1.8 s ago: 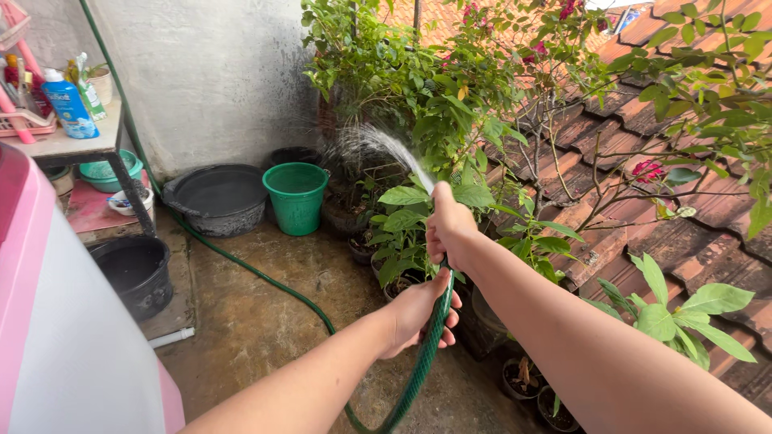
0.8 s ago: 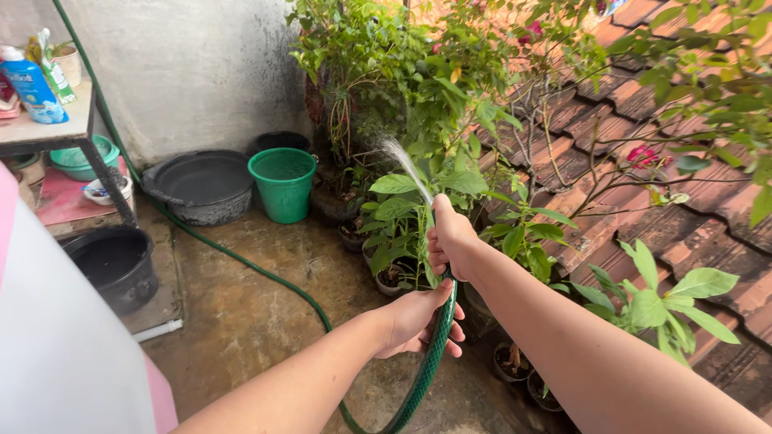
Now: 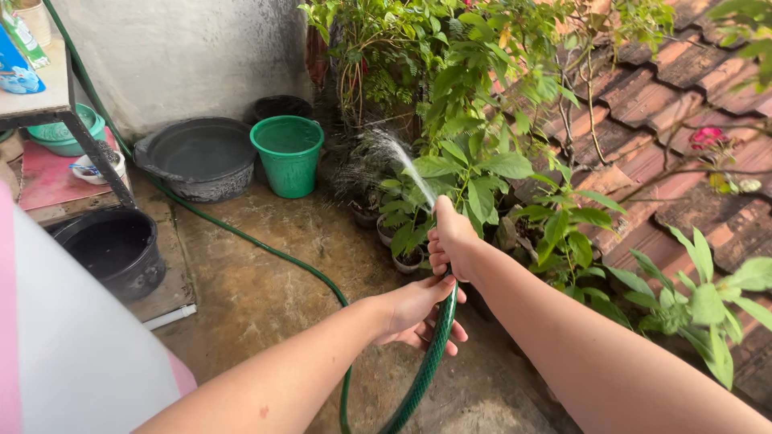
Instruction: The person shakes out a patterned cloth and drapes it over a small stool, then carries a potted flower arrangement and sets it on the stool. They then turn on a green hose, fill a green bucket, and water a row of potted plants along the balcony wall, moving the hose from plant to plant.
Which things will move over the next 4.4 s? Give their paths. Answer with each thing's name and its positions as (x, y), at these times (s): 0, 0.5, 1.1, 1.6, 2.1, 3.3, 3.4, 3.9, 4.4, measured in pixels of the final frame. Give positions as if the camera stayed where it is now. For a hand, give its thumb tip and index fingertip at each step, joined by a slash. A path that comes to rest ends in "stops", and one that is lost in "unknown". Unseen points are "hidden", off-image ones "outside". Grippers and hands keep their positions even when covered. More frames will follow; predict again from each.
green garden hose: (440, 338) (467, 235) (440, 144) (415, 95) (394, 88) (390, 98) (391, 98) (393, 127) (386, 131)
left hand: (446, 274)/(457, 301) (422, 183)/(427, 190) (440, 90)/(446, 99) (419, 42)/(421, 51) (395, 27)/(401, 36) (372, 25)/(385, 38) (367, 15)/(380, 32) (376, 41)/(379, 69) (377, 42)/(381, 67)
right hand: (436, 205)/(440, 233) (446, 120)/(447, 148) (437, 27)/(438, 50) outside outside outside/(369, 2) outside/(372, 0) (374, 21)/(376, 46) (382, 20)/(379, 50)

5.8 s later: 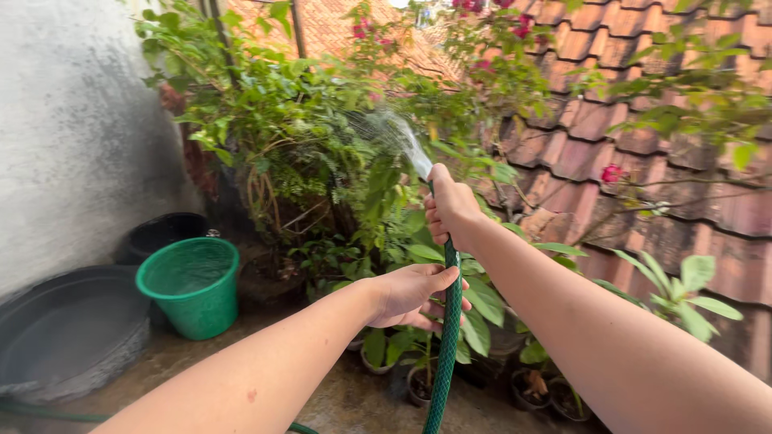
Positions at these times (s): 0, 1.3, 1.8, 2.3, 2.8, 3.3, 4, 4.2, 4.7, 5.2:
green garden hose: (451, 319) outside outside outside outside outside outside outside outside outside
left hand: (457, 267)/(465, 287) outside outside outside outside outside outside outside outside outside
right hand: (431, 174)/(437, 201) (685, 270)/(666, 318) outside outside outside outside outside outside outside outside

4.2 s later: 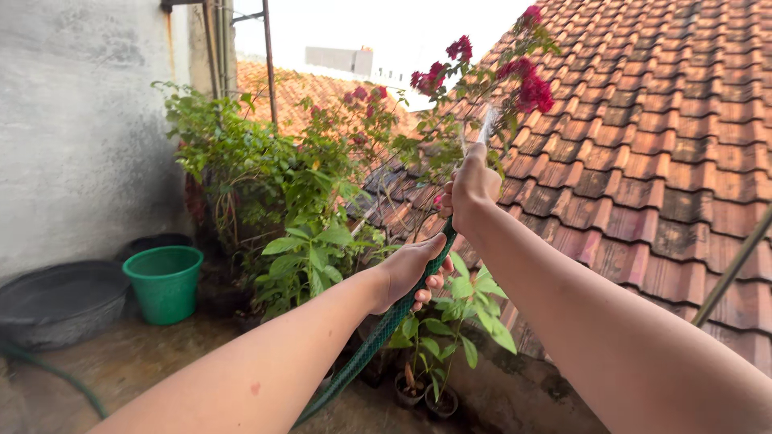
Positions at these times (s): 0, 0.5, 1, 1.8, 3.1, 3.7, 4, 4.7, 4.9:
green garden hose: (408, 301) (415, 310) (394, 348) (422, 375) (405, 417) outside outside outside outside
left hand: (444, 234)/(446, 269) (447, 239)/(451, 278) (447, 244)/(440, 300) (441, 292)/(446, 357) (439, 318)/(441, 388) (408, 372)/outside (391, 407)/outside (376, 407)/outside (391, 383)/(414, 433)
right hand: (482, 146)/(460, 178) (474, 149)/(455, 178) (491, 149)/(463, 187) (444, 194)/(432, 235) (444, 220)/(439, 260) (391, 272)/(395, 311) (369, 310)/(375, 353) (360, 325)/(363, 360) (368, 309)/(373, 341)

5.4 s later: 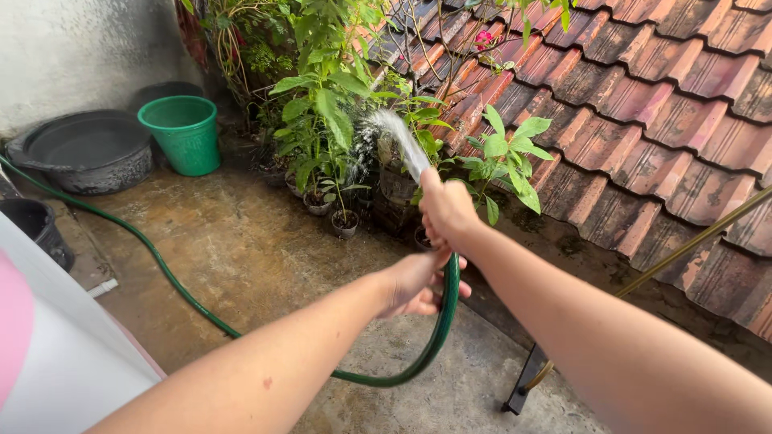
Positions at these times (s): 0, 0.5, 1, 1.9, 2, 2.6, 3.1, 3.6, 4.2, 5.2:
green garden hose: (446, 316) (443, 308) (417, 287) (371, 254) (369, 254) (367, 255) (371, 245) (378, 267) (407, 294) (441, 303)
left hand: (449, 239)/(465, 269) (436, 239)/(452, 267) (407, 225)/(422, 263) (362, 194)/(379, 227) (359, 196)/(376, 229) (354, 196)/(372, 230) (362, 170)/(382, 207) (393, 186)/(399, 248) (433, 221)/(426, 281) (479, 215)/(473, 281)
right hand: (428, 173)/(428, 209) (407, 181)/(412, 215) (384, 192)/(386, 220) (346, 148)/(348, 175) (341, 154)/(345, 179) (332, 160)/(338, 184) (354, 141)/(355, 169) (412, 165)/(402, 185) (459, 205)/(441, 226) (504, 189)/(487, 211)

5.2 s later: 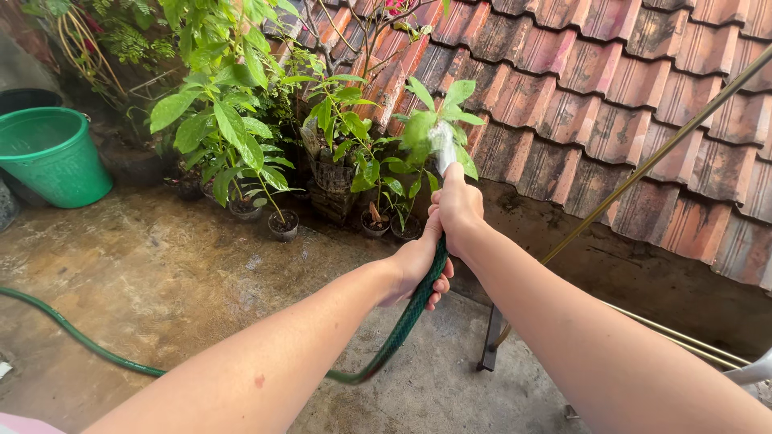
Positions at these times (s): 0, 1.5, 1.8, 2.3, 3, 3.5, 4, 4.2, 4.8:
green garden hose: (416, 304) (427, 374) (425, 375) (422, 368) (405, 326) (380, 300) (369, 292) (372, 294) (397, 275)
left hand: (436, 204)/(444, 273) (430, 283)/(449, 352) (421, 287)/(444, 354) (414, 279)/(440, 346) (387, 238)/(418, 301) (358, 209)/(391, 271) (350, 207)/(381, 267) (357, 212)/(386, 274) (315, 169)/(359, 201)
right hand: (453, 168)/(439, 195) (433, 253)/(424, 279) (420, 255)/(413, 282) (414, 245)/(407, 274) (390, 201)/(385, 231) (362, 179)/(359, 209) (361, 177)/(356, 209) (368, 184)/(363, 214) (355, 164)/(359, 197)

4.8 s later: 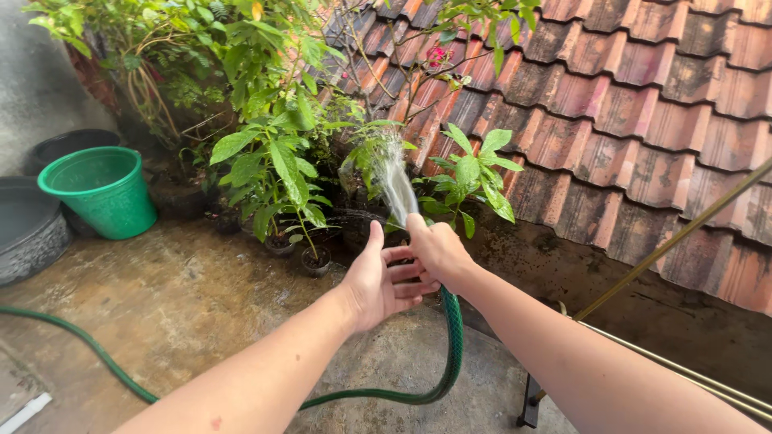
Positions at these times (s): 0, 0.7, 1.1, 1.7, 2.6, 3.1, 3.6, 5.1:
green garden hose: (456, 338) (436, 330) (441, 358) (447, 296) (479, 220) (488, 219) (486, 192) (474, 418)
left hand: (375, 222)/(417, 256) (383, 253)/(403, 277) (384, 275)/(415, 303) (457, 256)/(460, 294) (505, 160)/(501, 206) (522, 141)/(516, 188) (532, 96)/(525, 149) (493, 371)/(486, 426)
right hand: (414, 217)/(416, 251) (375, 220)/(384, 254) (375, 246)/(383, 282) (452, 145)/(451, 177) (533, 21)/(519, 62) outside/(533, 32) outside (494, 272)/(491, 296)

